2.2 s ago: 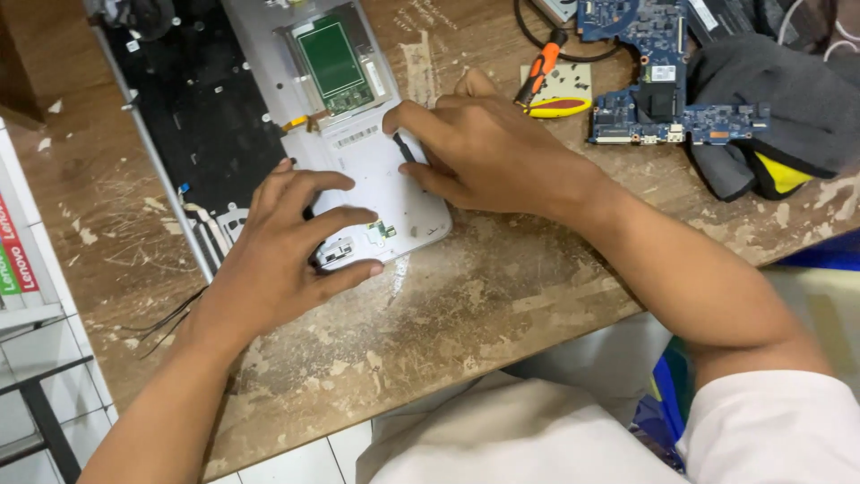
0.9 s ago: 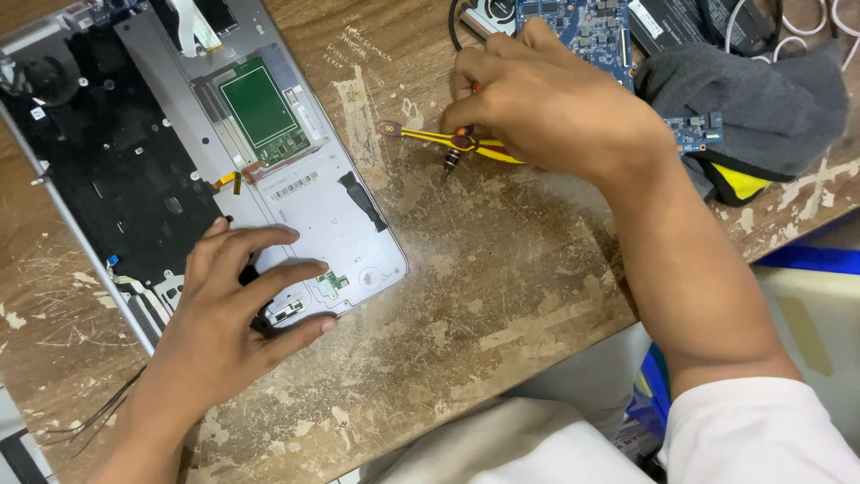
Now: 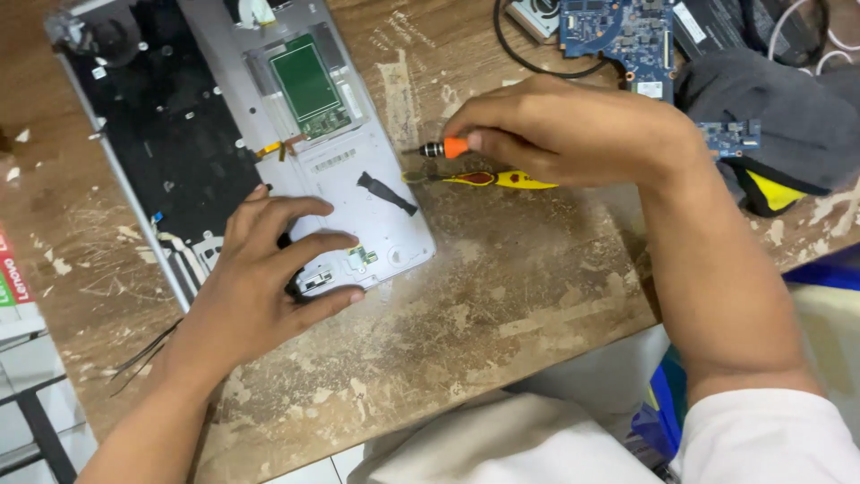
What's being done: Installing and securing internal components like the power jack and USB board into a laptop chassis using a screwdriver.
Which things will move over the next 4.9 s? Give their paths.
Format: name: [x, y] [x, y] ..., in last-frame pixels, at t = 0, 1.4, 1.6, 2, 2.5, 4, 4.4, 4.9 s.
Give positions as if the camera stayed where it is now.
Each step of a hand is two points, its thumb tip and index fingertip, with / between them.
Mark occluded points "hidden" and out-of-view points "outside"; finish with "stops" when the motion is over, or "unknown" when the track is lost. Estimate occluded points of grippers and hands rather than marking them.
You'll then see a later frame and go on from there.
orange and black screwdriver: [470, 144] [361, 232] [354, 244] [344, 270] [344, 272] [335, 281] [331, 281] [333, 300]
left hand: [358, 301]/[355, 246] [354, 299]/[341, 267] [358, 301]/[342, 264] [353, 303]/[336, 268] [352, 303]/[340, 268] [350, 289]/[337, 266] [346, 289]/[332, 271] [339, 284]/[332, 268]
right hand: [473, 144]/[451, 145] [374, 243]/[364, 175] [371, 247]/[343, 194] [358, 279]/[337, 236] [356, 278]/[335, 245] [349, 289]/[320, 260] [353, 288]/[313, 262] [371, 282]/[319, 290]

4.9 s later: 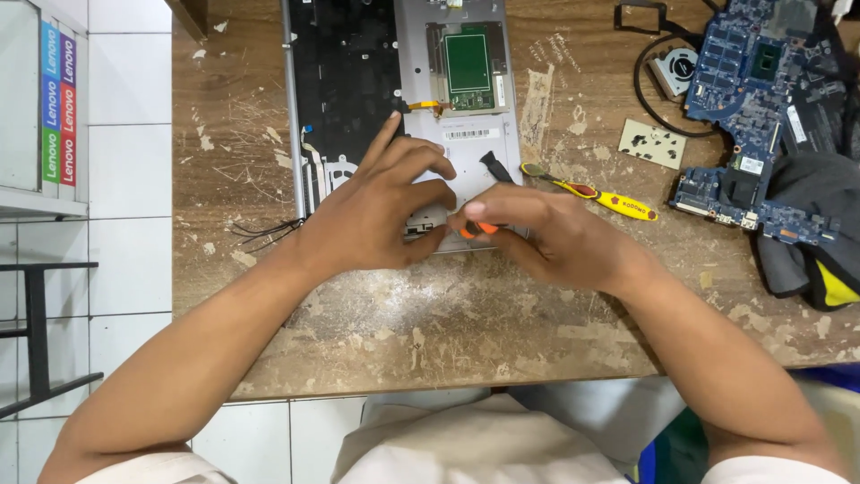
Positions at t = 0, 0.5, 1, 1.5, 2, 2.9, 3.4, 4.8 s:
orange and black screwdriver: [478, 227] [481, 217] [486, 204] [476, 229] [475, 228] [485, 207] stops
right hand: [491, 233]/[475, 212] [466, 248]/[481, 192] [468, 232]/[489, 177] [485, 234]/[476, 210] [485, 237]/[477, 216] [470, 232]/[485, 186] [483, 229]/[480, 187] [472, 235]/[487, 178]

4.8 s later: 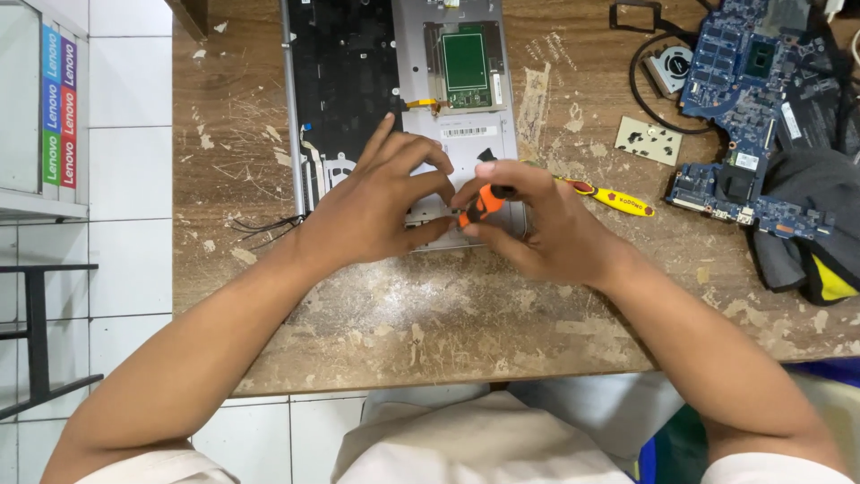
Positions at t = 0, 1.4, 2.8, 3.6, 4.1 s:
orange and black screwdriver: [482, 203] [488, 196] [491, 208] [488, 208] [490, 222]
right hand: [471, 230]/[485, 173] [477, 217]/[481, 150] [474, 226]/[474, 178] [481, 227]/[476, 181] [491, 226]/[473, 194]

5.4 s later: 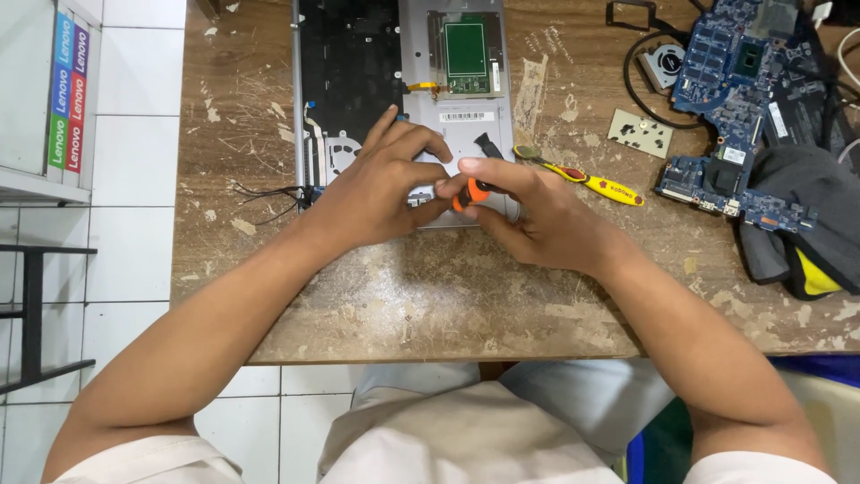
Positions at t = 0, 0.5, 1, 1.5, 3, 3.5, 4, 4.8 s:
left hand: [448, 208]/[442, 198] [448, 205]/[444, 196] [449, 202]/[445, 187] [449, 203]/[439, 187] [446, 197]/[439, 176] stops
right hand: [456, 212]/[446, 158] [454, 217]/[455, 154] [460, 207]/[469, 139] [471, 202]/[466, 142] [462, 211]/[469, 147] [461, 210]/[471, 139] [467, 206]/[470, 144] [466, 208]/[458, 157]

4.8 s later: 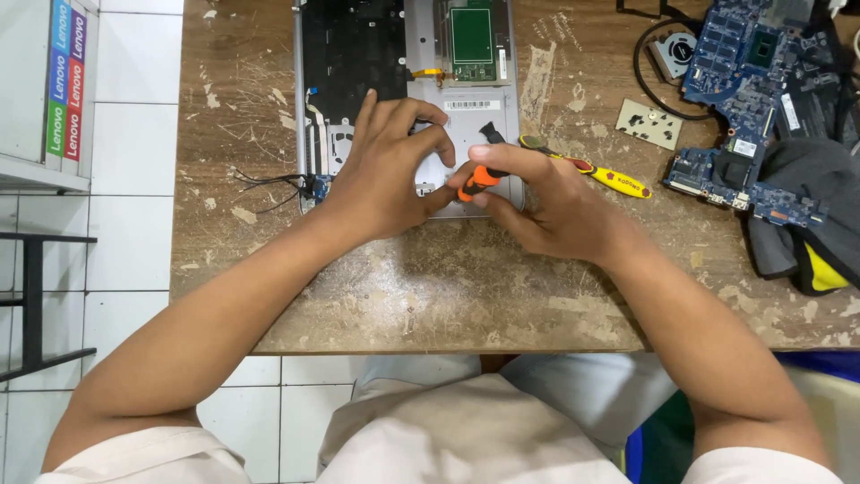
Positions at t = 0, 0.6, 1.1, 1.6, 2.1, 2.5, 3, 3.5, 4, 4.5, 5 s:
orange and black screwdriver: [478, 180] [486, 170] [482, 172] [483, 177] [476, 185] [476, 184] [481, 181] [486, 172] [547, 109] [539, 101] [538, 102]
left hand: [448, 193]/[445, 168] [450, 195]/[445, 171] [450, 191]/[445, 168] [448, 195]/[447, 172] [446, 195]/[444, 171] [447, 194]/[445, 171] [454, 194]/[447, 171] [451, 193]/[449, 172] [454, 191]/[451, 170] [468, 179]/[451, 167] [458, 167]/[445, 158]
right hand: [471, 197]/[465, 145] [469, 194]/[480, 135] [470, 193]/[467, 132] [480, 192]/[470, 142] [466, 199]/[454, 155] [471, 196]/[459, 150] [467, 200]/[481, 158] [469, 193]/[485, 145] [530, 125]/[599, 39] [526, 110]/[585, 34] [532, 108]/[584, 42]

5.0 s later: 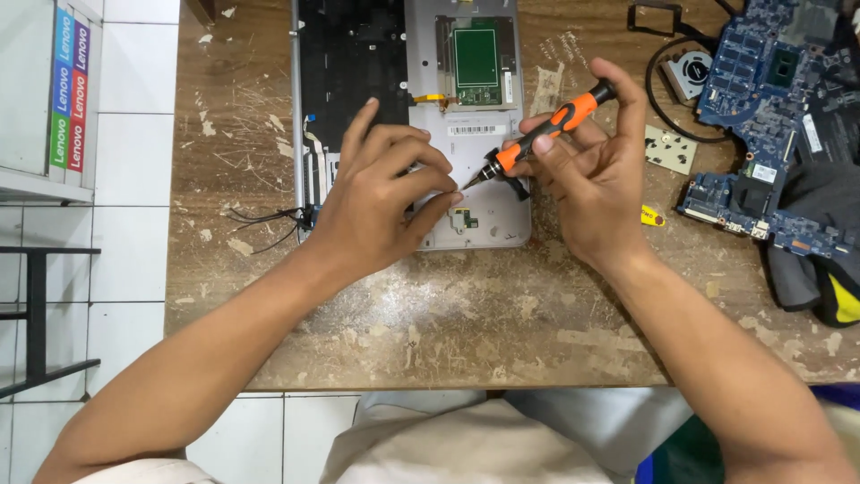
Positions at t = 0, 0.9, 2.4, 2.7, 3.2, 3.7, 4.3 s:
orange and black screwdriver: [546, 133] [549, 129] [464, 176] [441, 208] [466, 179] [467, 187] [462, 194]
left hand: [462, 200]/[448, 192] [419, 186]/[415, 182] [460, 224]/[446, 207] [463, 227]/[449, 171] [459, 225]/[454, 209] [456, 221]/[446, 207] [454, 225]/[448, 205]
right hand: [539, 140]/[595, 72] [539, 138]/[599, 72] [440, 194]/[459, 138] [447, 209]/[410, 186] [451, 196]/[460, 151] [450, 204]/[467, 159] [452, 213]/[457, 171]

